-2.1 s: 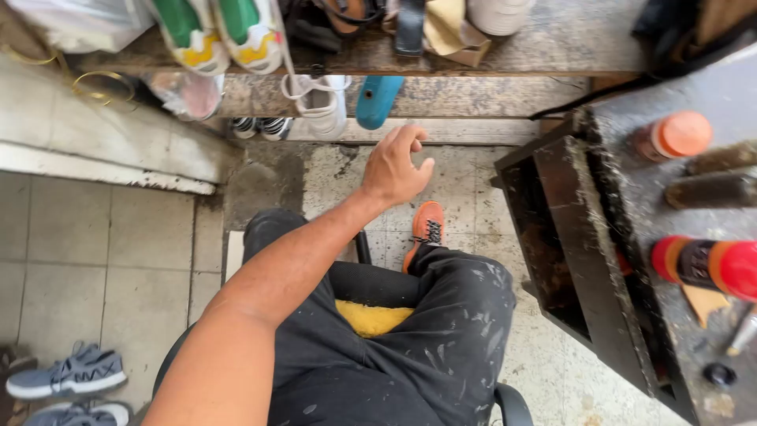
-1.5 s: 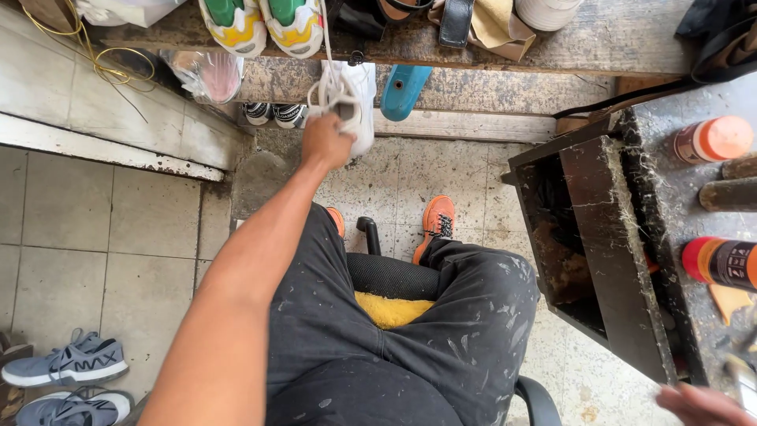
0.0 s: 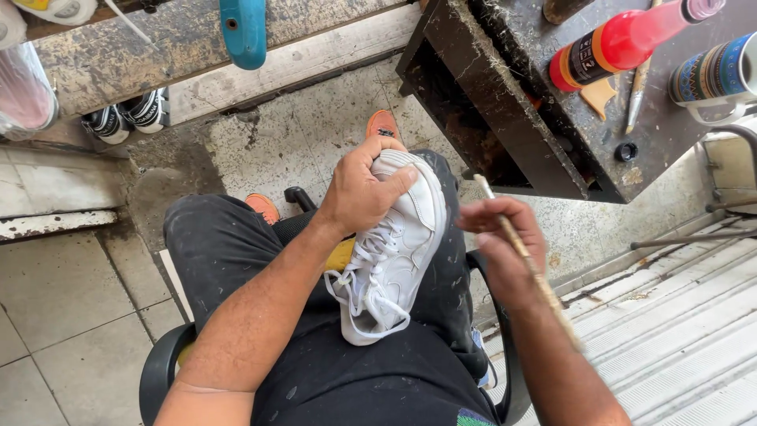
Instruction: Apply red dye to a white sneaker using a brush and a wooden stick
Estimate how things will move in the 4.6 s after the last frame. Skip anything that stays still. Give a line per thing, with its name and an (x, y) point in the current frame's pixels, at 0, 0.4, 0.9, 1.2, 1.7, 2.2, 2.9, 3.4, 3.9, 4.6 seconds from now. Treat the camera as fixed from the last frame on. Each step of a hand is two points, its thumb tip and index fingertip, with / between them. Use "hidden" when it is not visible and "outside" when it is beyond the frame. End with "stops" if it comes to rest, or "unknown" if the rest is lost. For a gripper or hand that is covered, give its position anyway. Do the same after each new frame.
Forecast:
white sneaker: (393, 246) (392, 234) (404, 240) (406, 237) (405, 232) (404, 230) (406, 228) (402, 231) (398, 223) (394, 227)
long wooden-handled paintbrush: (529, 263) (637, 237) outside outside outside outside outside outside (569, 158) (529, 157)
left hand: (411, 173)/(405, 155) (410, 156)/(399, 149) (415, 157)/(401, 146) (418, 158)/(402, 147) (418, 158)/(403, 147) (417, 158)/(405, 149) (420, 157)/(407, 150) stops
right hand: (478, 236)/(489, 205) (567, 223)/(562, 205) outside outside outside outside outside outside (502, 155)/(517, 148) (460, 153)/(473, 150)

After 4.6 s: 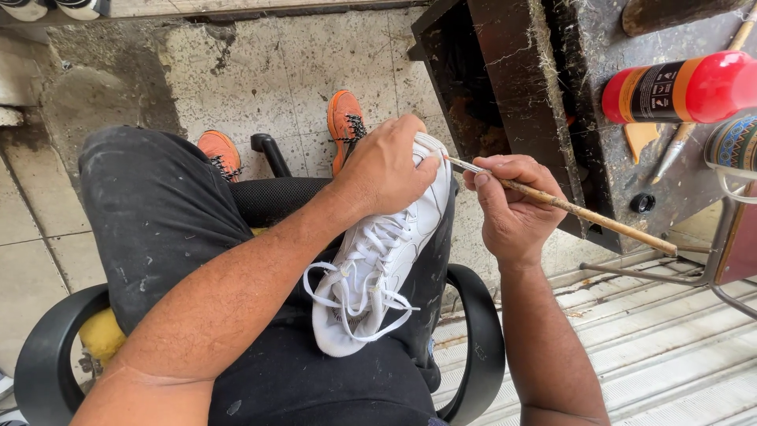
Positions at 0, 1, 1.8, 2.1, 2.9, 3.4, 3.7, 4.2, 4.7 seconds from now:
long wooden-handled paintbrush: (561, 204) (545, 230) (540, 226) (550, 215) (545, 220) (560, 214) (546, 215) (547, 213) (530, 221)
right hand: (481, 173)/(497, 174) (466, 177)/(479, 187) (466, 171)/(476, 183) (467, 168)/(473, 182) (466, 167)/(475, 180) (473, 167)/(479, 181) (465, 167)/(470, 181) stops

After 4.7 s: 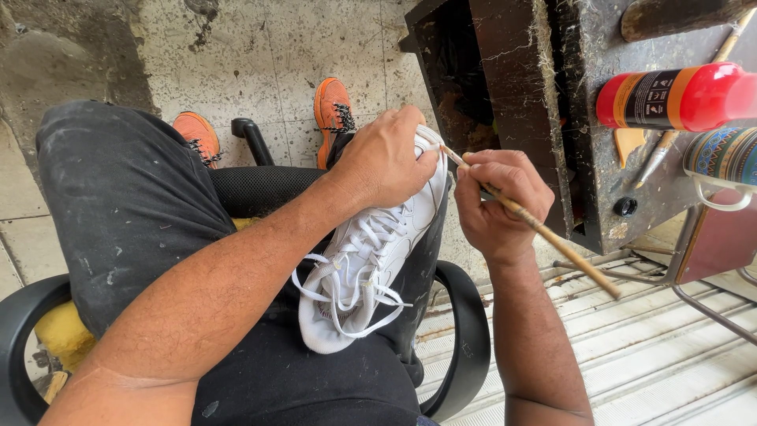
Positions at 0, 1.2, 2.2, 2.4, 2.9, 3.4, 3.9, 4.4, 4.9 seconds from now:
white sneaker: (373, 241) (372, 242) (372, 241) (371, 241) (372, 239) (383, 267) (381, 280) (367, 290) (358, 298)
long wooden-handled paintbrush: (529, 220) (543, 204) (548, 214) (545, 213) (581, 180) (529, 169) (523, 161) (572, 297) (452, 368)
left hand: (430, 153)/(418, 136) (426, 153)/(418, 135) (428, 152)/(419, 135) (427, 153)/(418, 135) (429, 152)/(429, 129) (443, 218)/(443, 159) (448, 242)/(452, 181) (408, 247)/(411, 178) (407, 253)/(407, 193)
right hand: (463, 161)/(470, 175) (468, 165)/(468, 179) (466, 162)/(477, 175) (463, 160)/(474, 173) (486, 166)/(491, 175) (449, 206)/(452, 187) (444, 184)/(452, 201) (514, 284)/(472, 231) (410, 355)/(451, 272)

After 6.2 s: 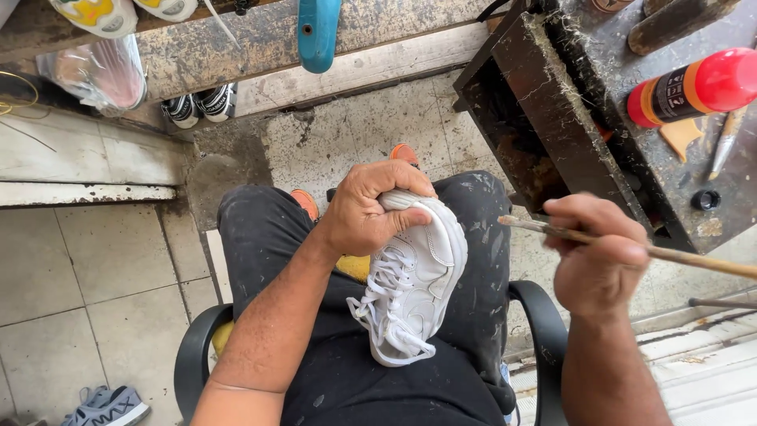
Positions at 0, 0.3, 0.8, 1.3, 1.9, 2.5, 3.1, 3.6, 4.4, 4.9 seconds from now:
white sneaker: (412, 277) (416, 271) (422, 272) (422, 270) (424, 269) (423, 270) (419, 254) (414, 243) (406, 194) (440, 206)
long wooden-handled paintbrush: (629, 247) (545, 300) (512, 271) (515, 274) (526, 283) (545, 243) (535, 236) (512, 219) (490, 290) (531, 257)
left hand: (431, 217)/(428, 196) (435, 212)/(434, 189) (455, 216)/(452, 196) (459, 216)/(458, 193) (461, 218)/(460, 194) (453, 216)/(455, 187) (433, 181)/(426, 151) (434, 219)/(389, 144) (394, 202)/(386, 159) (450, 264)/(468, 179)
right hand: (634, 257)/(547, 211) (532, 294)/(517, 256) (478, 281)/(496, 229) (477, 282)/(498, 236) (478, 282)/(506, 240) (488, 237)/(518, 197) (479, 219)/(493, 197) (466, 217)/(481, 192) (452, 307)/(473, 265) (489, 271)/(521, 229)

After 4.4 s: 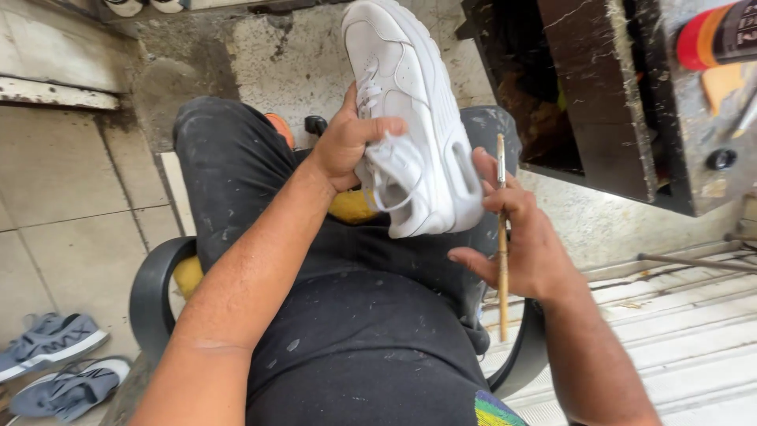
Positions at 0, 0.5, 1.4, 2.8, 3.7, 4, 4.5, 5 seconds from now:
white sneaker: (412, 121) (452, 138) (425, 134) (420, 196) (474, 188) (477, 190) (441, 192) (437, 196)
long wooden-handled paintbrush: (503, 237) (547, 204) (568, 197) (521, 212) (601, 205) (605, 198) (567, 182) (587, 186)
left hand: (400, 128)/(390, 75) (454, 206)/(493, 106) (508, 173)/(513, 132) (492, 210)/(483, 166) (547, 200)/(512, 124) (527, 158)/(508, 126) (490, 156)/(492, 101) (484, 137)/(483, 103)
right hand: (455, 253)/(488, 208) (497, 216)/(541, 172) (518, 189)/(551, 162) (477, 215)/(502, 181) (546, 178)/(580, 157) (542, 183)/(574, 160) (515, 152)/(542, 140) (543, 149)/(558, 139)

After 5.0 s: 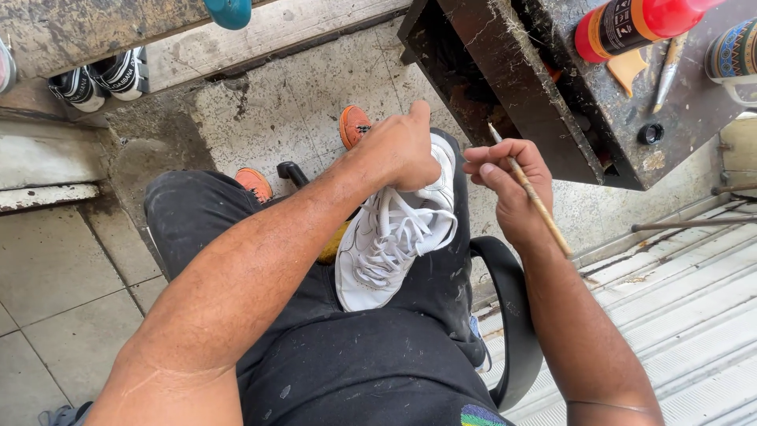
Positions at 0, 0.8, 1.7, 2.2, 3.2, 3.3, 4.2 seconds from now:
long wooden-handled paintbrush: (530, 191) outside outside outside (564, 163) (563, 163) (551, 185)
right hand: (483, 164)/(493, 153) outside outside outside (494, 162)/(510, 157) (492, 161)/(508, 158) (481, 163)/(478, 176)

